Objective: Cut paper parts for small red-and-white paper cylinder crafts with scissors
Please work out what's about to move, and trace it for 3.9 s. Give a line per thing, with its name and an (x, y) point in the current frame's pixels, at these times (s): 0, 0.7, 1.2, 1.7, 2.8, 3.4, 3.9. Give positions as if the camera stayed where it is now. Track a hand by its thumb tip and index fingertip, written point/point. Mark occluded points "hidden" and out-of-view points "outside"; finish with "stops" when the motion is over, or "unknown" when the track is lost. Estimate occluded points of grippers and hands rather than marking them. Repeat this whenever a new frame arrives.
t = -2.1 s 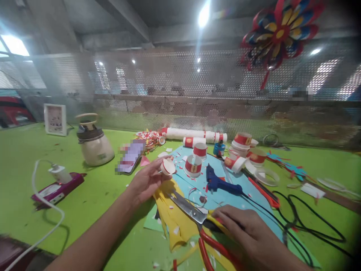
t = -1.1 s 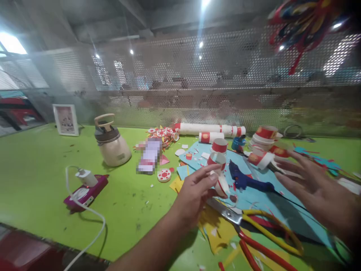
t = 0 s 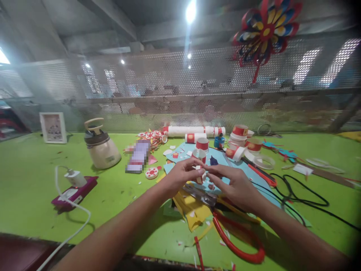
red-and-white paper cup base: (200, 173) (196, 174) (197, 176) (196, 177) (197, 174) (196, 170) (193, 170)
left hand: (205, 170)/(205, 168) (201, 179)/(203, 169) (201, 179)/(204, 169) (200, 177)/(203, 171) (199, 179)/(203, 166) (193, 168)/(200, 163) (189, 164)/(195, 164)
right hand: (209, 175)/(200, 171) (202, 179)/(197, 181) (203, 182)/(198, 179) (204, 186)/(198, 184) (207, 180)/(201, 174) (212, 177)/(205, 172) (212, 178)/(204, 173)

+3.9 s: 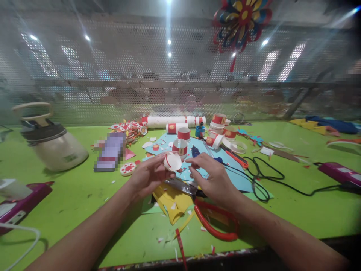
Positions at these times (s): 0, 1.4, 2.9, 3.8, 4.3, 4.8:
red-and-white paper cup base: (173, 162) (175, 165) (143, 138) (134, 144) (139, 149) (152, 153)
large scissors with red and yellow handles: (193, 191) (193, 191) (193, 191) (193, 191) (193, 180) (199, 152)
left hand: (168, 155)/(175, 155) (169, 158)/(181, 154) (133, 134)/(140, 129) (128, 138)/(137, 134) (132, 140)/(142, 137) (145, 149)/(151, 136)
right hand: (193, 168)/(184, 164) (192, 163)/(192, 167) (200, 160)/(197, 159) (205, 208)/(197, 193) (207, 196)/(194, 175) (194, 163)/(193, 158)

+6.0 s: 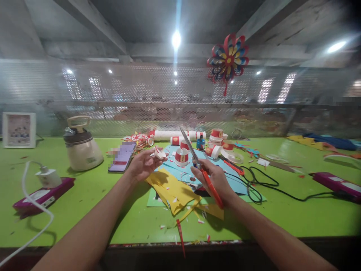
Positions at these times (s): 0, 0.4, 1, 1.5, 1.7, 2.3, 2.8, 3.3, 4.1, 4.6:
red-and-white paper cup base: (160, 154) (158, 153) (154, 148) (166, 162) (171, 163) (171, 165) (167, 159) (170, 159) (174, 159) (174, 161)
large scissors with red and yellow handles: (199, 164) (196, 169) (194, 182) (194, 192) stops
left hand: (156, 152)/(161, 150) (155, 149)/(160, 150) (150, 143)/(157, 146) (167, 154)/(171, 158) (171, 157)/(173, 163) (171, 158)/(175, 160) (163, 153)/(172, 152) (166, 155)/(172, 155) (170, 157)/(177, 162) (171, 155)/(176, 159)
right hand: (192, 168)/(192, 166) (191, 173)/(191, 167) (197, 188)/(193, 179) (174, 169)/(172, 166) (171, 168)/(168, 170) (176, 164)/(177, 169) (176, 171)/(180, 175) (177, 166)/(176, 160) (180, 165)/(177, 162) (179, 165)/(174, 162)

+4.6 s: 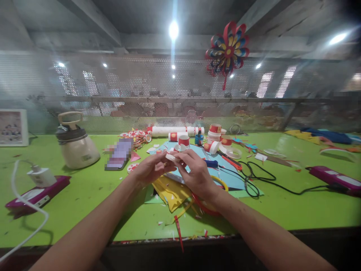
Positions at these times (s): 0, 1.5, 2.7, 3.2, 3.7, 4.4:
red-and-white paper cup base: (171, 157) (153, 141) (164, 151) (165, 150) stops
large scissors with red and yellow handles: (193, 187) (199, 164) (207, 172) (203, 169) (204, 170) (205, 172)
left hand: (167, 152)/(173, 155) (146, 138)/(154, 137) (164, 145)/(168, 148) (163, 146)/(165, 148) (162, 145)/(167, 146) (161, 145)/(164, 144)
right hand: (176, 162)/(170, 159) (204, 178)/(194, 160) (224, 181)/(206, 168) (215, 176)/(202, 165) (220, 177)/(202, 167) (222, 181)/(204, 169)

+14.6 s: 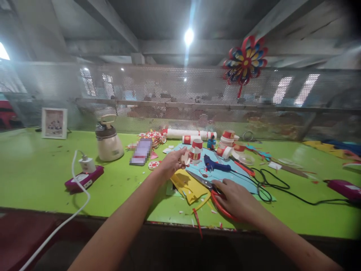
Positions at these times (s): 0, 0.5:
large scissors with red and yellow handles: (210, 187) (208, 179)
left hand: (187, 148)/(191, 155) (180, 146)/(182, 145)
right hand: (216, 193)/(212, 187) (216, 184)/(211, 177)

